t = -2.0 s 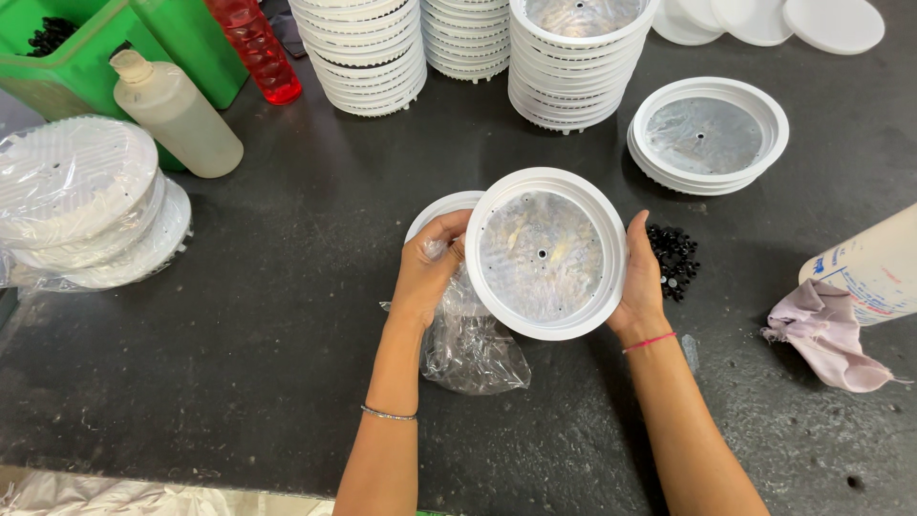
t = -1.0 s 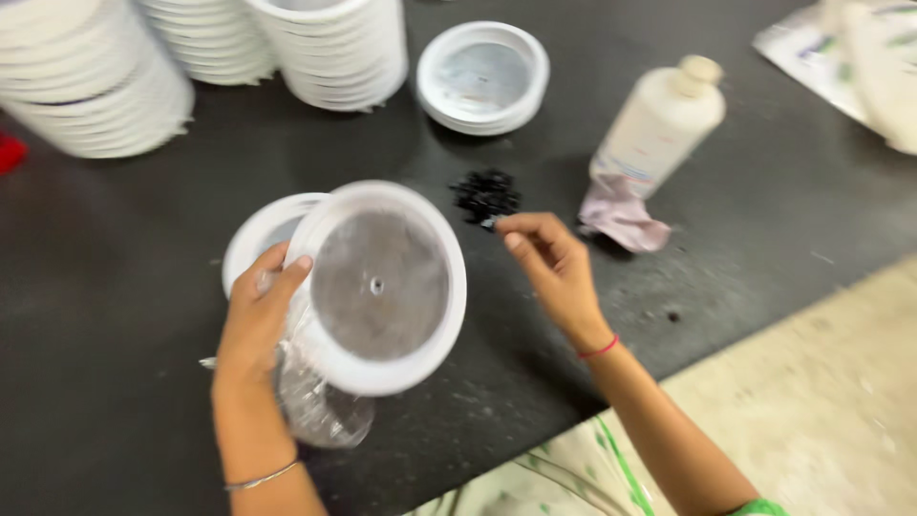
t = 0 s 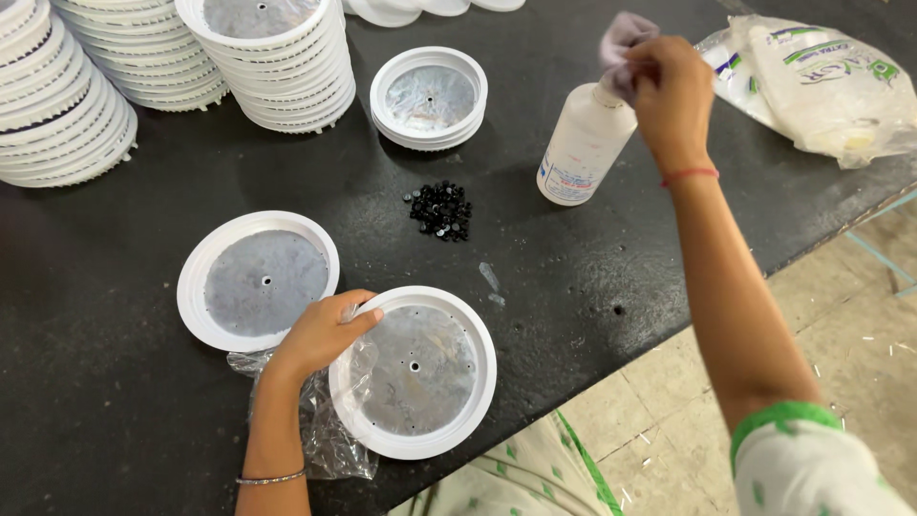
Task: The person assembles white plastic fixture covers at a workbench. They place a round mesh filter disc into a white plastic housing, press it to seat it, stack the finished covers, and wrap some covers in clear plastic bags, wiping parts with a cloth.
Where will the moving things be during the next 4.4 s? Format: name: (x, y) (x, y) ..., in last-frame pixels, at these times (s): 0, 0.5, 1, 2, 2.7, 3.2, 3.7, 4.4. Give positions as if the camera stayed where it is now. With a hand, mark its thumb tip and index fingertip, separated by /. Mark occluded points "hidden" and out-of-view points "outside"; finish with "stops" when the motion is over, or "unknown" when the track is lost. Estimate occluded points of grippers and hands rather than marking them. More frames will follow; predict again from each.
white round housing with metal disc: (413, 371) (407, 371) (407, 372) (412, 362) (414, 356) (406, 349) stops
clear plastic bag: (322, 416) (313, 415) (316, 418) (298, 415) (308, 414) (309, 404) stops
pale pink cloth: (626, 50) hidden hidden hidden (394, 279) (476, 329) (473, 328) (475, 353)
left hand: (379, 315)/(379, 306) (372, 317)/(369, 309) (363, 302)/(360, 300) (360, 332)/(348, 321) (369, 324)/(349, 310) (379, 301)/(355, 296) stops

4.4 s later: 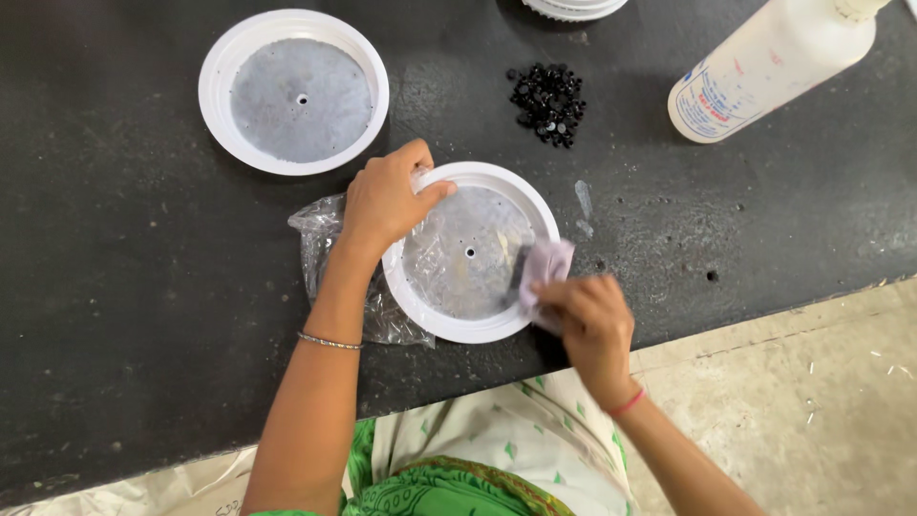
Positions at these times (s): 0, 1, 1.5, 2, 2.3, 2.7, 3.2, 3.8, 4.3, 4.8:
white round housing with metal disc: (470, 252) (470, 239) (478, 241) (471, 237) (471, 237) (470, 241) (460, 271) (465, 260) stops
white round housing with metal disc: (294, 93) (294, 93) (294, 93) (294, 93) (294, 93) (294, 93) (294, 93) (294, 93) (320, 91) (324, 89)
clear plastic bag: (358, 280) (368, 279) (328, 267) (317, 266) (327, 280) (334, 290) (334, 296) (271, 257) (323, 244) (333, 241)
pale pink cloth: (545, 280) (533, 185) (420, 163) (428, 306) (493, 314) (536, 217) (533, 243) (572, 230) (387, 78) (282, 20)
left hand: (453, 189)/(423, 174) (444, 180)/(413, 168) (354, 135)/(339, 143) (343, 141)/(331, 149) (384, 184)/(373, 177) (396, 213)/(388, 200) (400, 217)/(392, 211) (228, 140)/(207, 143) (293, 138)/(249, 109) (302, 140)/(258, 102)
right hand: (565, 294)/(543, 282) (549, 202)/(527, 195) (440, 186)/(416, 175) (470, 327)/(443, 328) (539, 344)/(501, 330) (573, 241)/(538, 229) (562, 267)/(533, 255) (597, 230)/(575, 220) (399, 61)/(384, 55) (298, 21)/(283, 13)

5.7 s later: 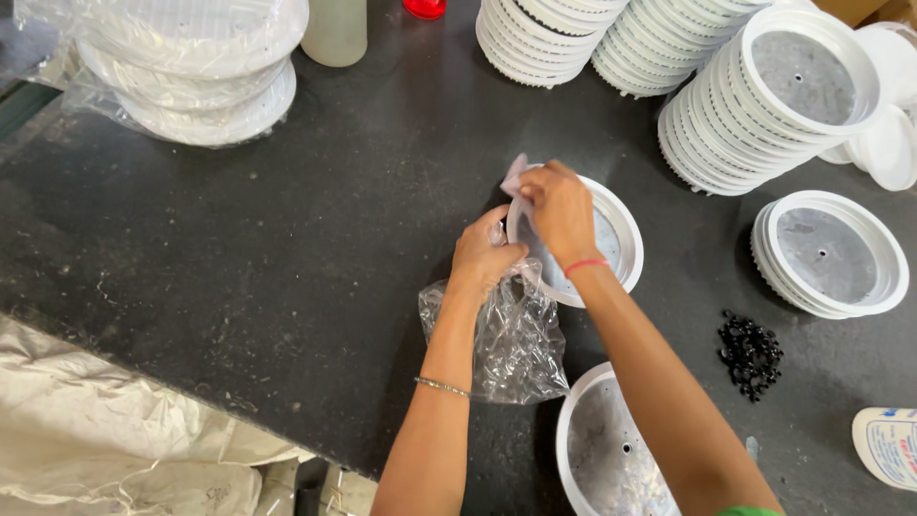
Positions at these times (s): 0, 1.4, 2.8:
clear plastic bag: (504, 337) (500, 335) (472, 328)
pale pink cloth: (517, 186) (560, 178) (548, 294)
left hand: (524, 249)/(512, 208) (524, 248)/(512, 208) (499, 232)/(486, 216)
right hand: (531, 190)/(521, 182) (561, 180)/(557, 175) (576, 338)/(550, 310)

